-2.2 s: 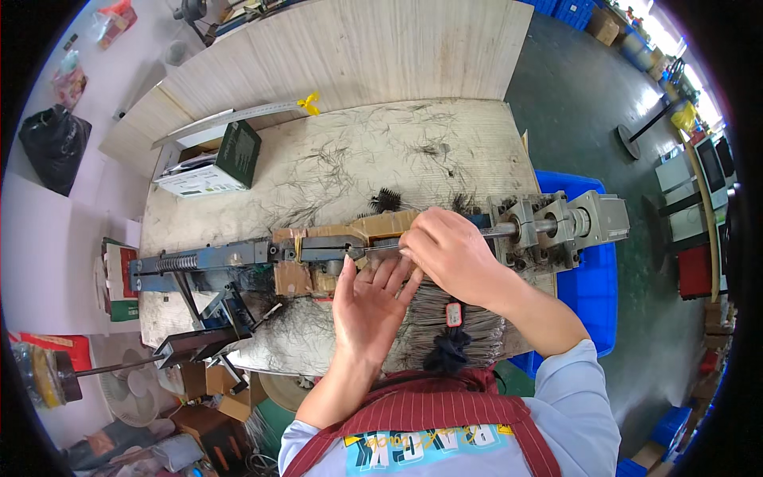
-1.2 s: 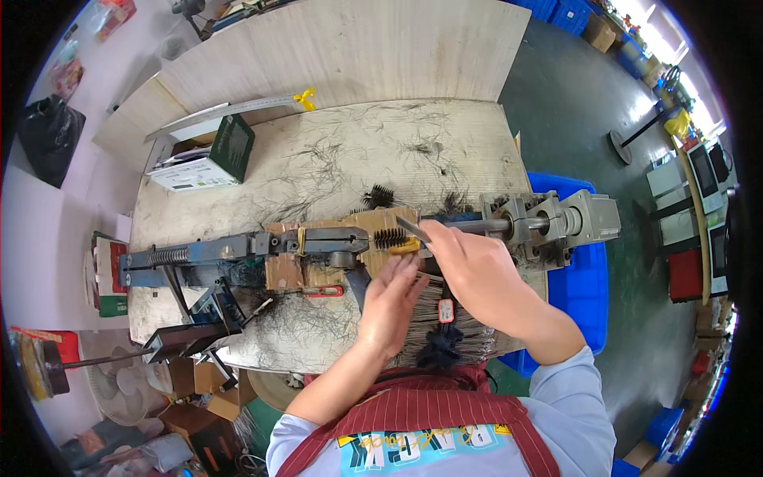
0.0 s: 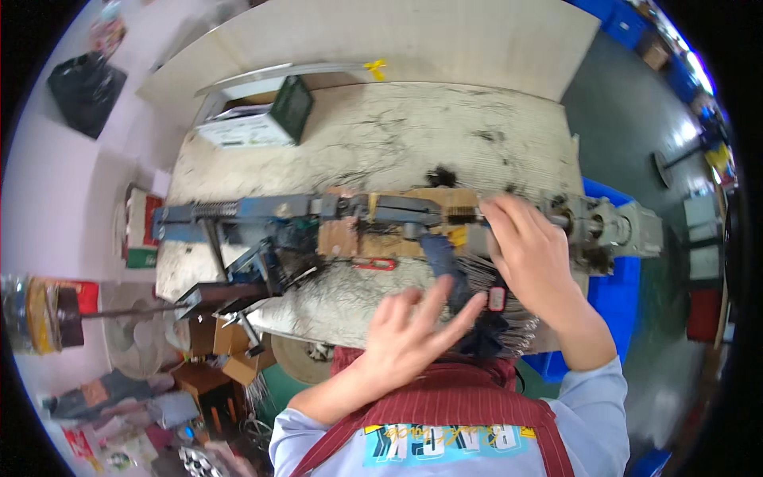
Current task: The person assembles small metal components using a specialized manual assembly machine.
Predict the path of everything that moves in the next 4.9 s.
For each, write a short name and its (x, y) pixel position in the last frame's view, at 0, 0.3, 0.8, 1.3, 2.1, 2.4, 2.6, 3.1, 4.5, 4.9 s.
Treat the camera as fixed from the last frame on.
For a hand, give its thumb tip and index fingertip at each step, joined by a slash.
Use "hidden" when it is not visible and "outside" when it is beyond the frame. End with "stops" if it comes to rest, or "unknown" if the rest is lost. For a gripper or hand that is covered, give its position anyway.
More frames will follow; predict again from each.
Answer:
small flat grey metal plate: (490, 242) (475, 234) hidden hidden (549, 294) (535, 299) (582, 300) hidden (422, 207) (443, 221)
dark cloth-wrapped clamp handle: (445, 268) (437, 250) (375, 265) (455, 254) (455, 254) (455, 254) (455, 254) (455, 254) (410, 273) (421, 266)
wire-stem brush with black bristles: (463, 215) (465, 213) (441, 176) hidden hidden hidden hidden hidden hidden hidden
wire-stem brush with black bristles: hidden hidden hidden hidden hidden (507, 287) (554, 283) (491, 188) hidden (454, 217)
left hand: (429, 318)/(442, 296) (400, 300)/(396, 282) (324, 280)/(331, 270) (350, 288)/(353, 280) (495, 281)/(500, 253) (477, 277)/(480, 258) (488, 269)/(491, 248) (470, 199)/(463, 198) (400, 282)/(395, 288) (443, 297)/(426, 284)
right hand: (493, 243)/(496, 219) (498, 227)/(500, 223) (461, 168)/(457, 168) (534, 295)/(541, 290) (570, 294)/(579, 288) (545, 306)/(547, 302) (583, 300)/(589, 295) (528, 201)/(535, 195) (435, 214)/(448, 213) (434, 289)/(447, 272)

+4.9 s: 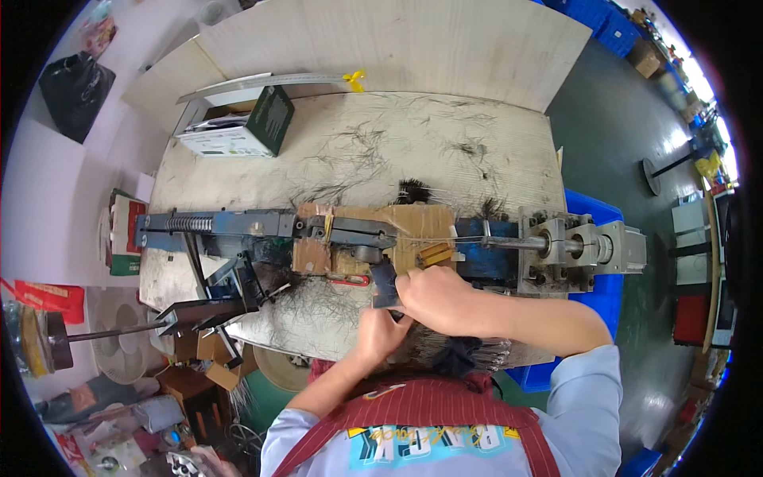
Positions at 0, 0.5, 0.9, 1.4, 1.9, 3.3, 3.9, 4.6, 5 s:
small flat grey metal plate: (411, 238) (435, 251) (452, 241) (481, 224) (449, 203) (418, 237) (456, 235) (449, 304) (442, 294)
yellow bristle holder: (435, 254) (436, 257) (455, 286) (483, 240) (445, 213) (412, 237) (410, 237) (432, 257) (432, 257)
thin metal dispenser lever: (229, 345) (229, 345) (229, 345) (229, 345) (229, 345) (229, 345) (229, 345) (229, 345) (202, 350)
left hand: (414, 311)/(397, 299) (285, 302)/(295, 309) (286, 306)/(297, 315) (440, 234)/(452, 251) (421, 239)/(437, 253) (375, 242)/(416, 240) (375, 242)/(412, 245) (350, 322)/(364, 320) (206, 359)/(210, 361)
right hand: (403, 306)/(416, 289) (452, 252)/(448, 245) (465, 281)/(466, 270) (491, 240)/(495, 220) (463, 214)/(462, 204) (447, 241)/(452, 234) (444, 271)/(436, 233) (448, 315)/(450, 290) (393, 310)/(409, 286)

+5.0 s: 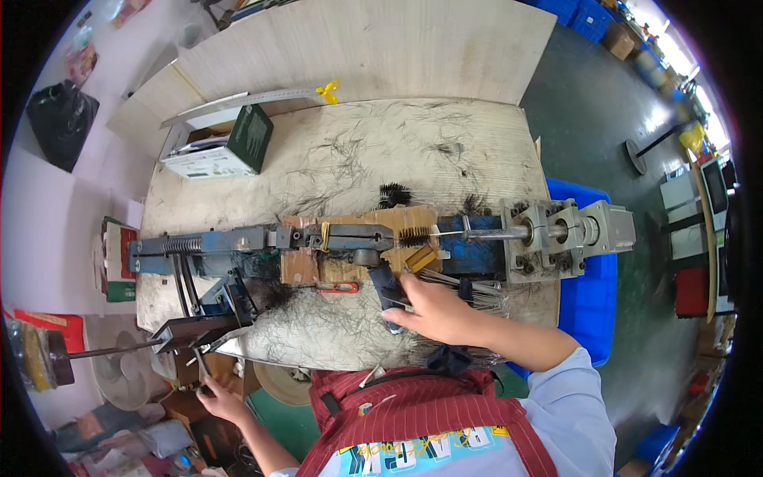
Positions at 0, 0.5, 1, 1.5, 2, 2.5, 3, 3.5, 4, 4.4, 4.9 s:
small flat grey metal plate: (434, 295) (422, 282) (423, 241) (425, 200) (533, 304) (472, 287) (396, 265) (376, 258) (377, 233) (400, 244) (425, 257)
dark cloth-wrapped clamp handle: (387, 292) (397, 296) (307, 286) (329, 288) (365, 292) (365, 292) (365, 292) (382, 296) (341, 301) (375, 293) (369, 295)
thin metal dispenser lever: (202, 367) (228, 362) stops
wire-stem brush with black bristles: (415, 236) (415, 236) (413, 224) (408, 194) hidden hidden hidden hidden hidden hidden hidden
wire-stem brush with black bristles: hidden hidden hidden hidden (511, 313) (450, 207) (384, 229) (391, 233) (398, 237) (404, 240) (404, 240)
left hand: (207, 376)/(211, 378) (389, 342)/(387, 320) (285, 299)/(292, 291) (308, 301)/(314, 297) (386, 302)/(391, 293) (426, 219)/(415, 219) (351, 260)/(355, 250) (384, 286)/(381, 278) (344, 309)/(344, 313) (405, 317)/(387, 304) (276, 317)/(288, 321)
right hand: (386, 315)/(401, 290) (440, 281)/(443, 261) (454, 234)/(452, 231) (457, 212)/(456, 209) (531, 311)/(536, 300) (494, 215)/(496, 213) (415, 254)/(412, 244) (395, 249)/(401, 244) (395, 242)/(404, 239) (403, 306)/(405, 295) (443, 260)/(436, 249)

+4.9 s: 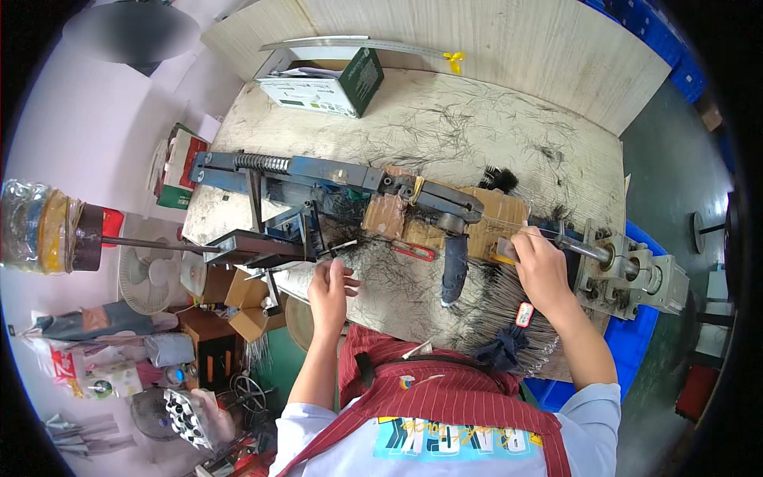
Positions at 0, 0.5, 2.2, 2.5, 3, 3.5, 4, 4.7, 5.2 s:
small flat grey metal plate: (505, 248) (534, 278) (517, 214) (525, 201) (499, 225) (532, 222) (538, 233) (503, 308) hidden
yellow bristle holder: (503, 254) (535, 290) (511, 228) (501, 221) (496, 219) (499, 221) (497, 224) (517, 241) (517, 241)
dark cloth-wrapped clamp handle: (454, 268) (454, 268) (454, 268) (454, 268) (454, 268) (454, 268) (454, 268) (454, 268) (479, 263)
left hand: (339, 261)/(348, 269) (403, 287)/(408, 303) (499, 232)/(509, 250) (468, 214)/(503, 224) (460, 220)/(494, 227) (464, 223)/(490, 233) (469, 220)/(497, 233) (313, 297)/(338, 311) (283, 312)/(282, 317)
right hand: (519, 257)/(518, 244) (545, 287)/(543, 277) (516, 229)/(518, 220) (530, 222)/(533, 209) (517, 245)/(524, 234) (543, 244)/(548, 226) (521, 264)/(519, 224) (495, 314)/(502, 297) (455, 298)/(480, 278)

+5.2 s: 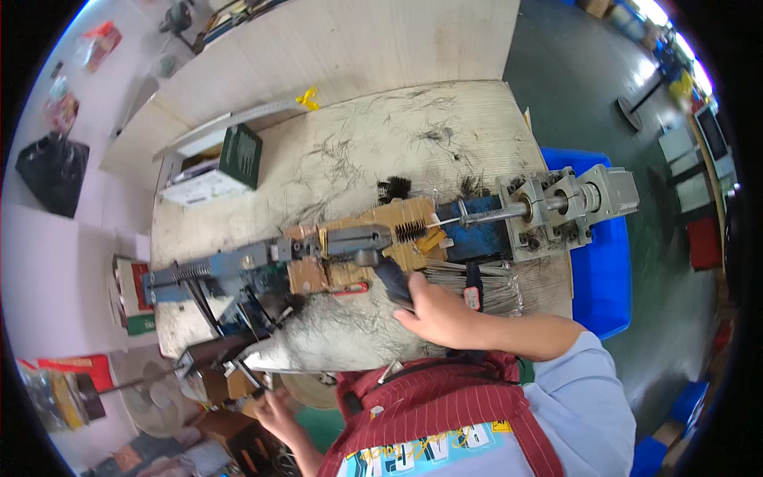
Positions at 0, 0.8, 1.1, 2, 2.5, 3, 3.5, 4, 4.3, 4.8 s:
small flat grey metal plate: hidden hidden hidden (500, 272) (544, 280) (472, 276) (388, 268) (373, 250) (372, 245) (382, 278)
dark cloth-wrapped clamp handle: (395, 284) (319, 300) (330, 299) (355, 294) (388, 299) (388, 299) (388, 299) (380, 294) (366, 292) (322, 291)
wire-stem brush with black bristles: (411, 230) (393, 173) (393, 181) hidden hidden hidden hidden hidden hidden hidden
wire-stem brush with black bristles: hidden hidden hidden hidden (521, 275) (443, 203) (380, 229) (363, 227) (371, 229) (385, 234)
left hand: (270, 392)/(272, 396) (302, 312)/(307, 308) (319, 311)/(325, 308) (347, 314)/(341, 297) (350, 319)/(347, 302) (418, 220)/(412, 218) (351, 266)/(352, 265) (386, 288)/(379, 279) (377, 288)/(370, 284) (331, 302)/(319, 290)
right hand: (397, 318)/(413, 288) (429, 170)/(429, 168) (409, 198)/(414, 188) (507, 283)/(516, 279) (549, 286)/(553, 275) (486, 200)/(487, 195) (410, 252)/(409, 240) (389, 252)/(398, 245) (396, 248)/(398, 241) (380, 242)/(389, 239)

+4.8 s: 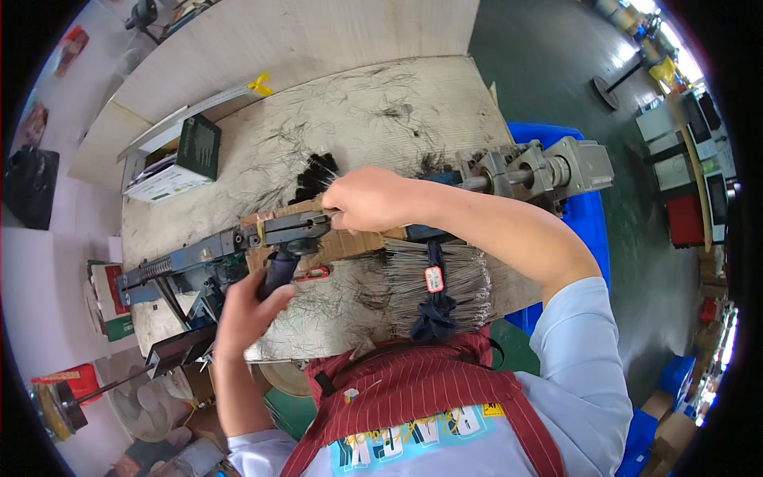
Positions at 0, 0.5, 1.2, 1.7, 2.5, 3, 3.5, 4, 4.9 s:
small flat grey metal plate: (343, 259) (355, 292) (399, 222) (451, 224) (384, 184) (365, 200) (370, 197) (371, 195) (381, 204)
yellow bristle holder: (386, 219) (386, 219) (393, 231) (445, 242) (374, 195) (367, 213) (348, 217) (352, 216) (374, 225)
dark cloth-wrapped clamp handle: (279, 275) (338, 276) (329, 278) stops
wire-stem brush with black bristles: (342, 213) (357, 217) (357, 217) (357, 217) (358, 216) (359, 215) (354, 222) (359, 218) (367, 214)
left hand: (292, 285)/(281, 275) (385, 293)/(370, 290) (255, 311)/(268, 316) (347, 303)/(359, 320) (361, 222)/(382, 229) (361, 222)/(383, 224) (309, 232)/(351, 214) (314, 236)/(355, 221) (386, 252)/(383, 235)
right hand: (339, 222)/(349, 218) (365, 280)/(370, 263) (416, 223)/(408, 213) (450, 236)/(445, 227) (398, 197)/(395, 186) (375, 214)/(382, 199) (394, 206)/(392, 194) (399, 206)/(399, 192) (417, 239)/(399, 200)

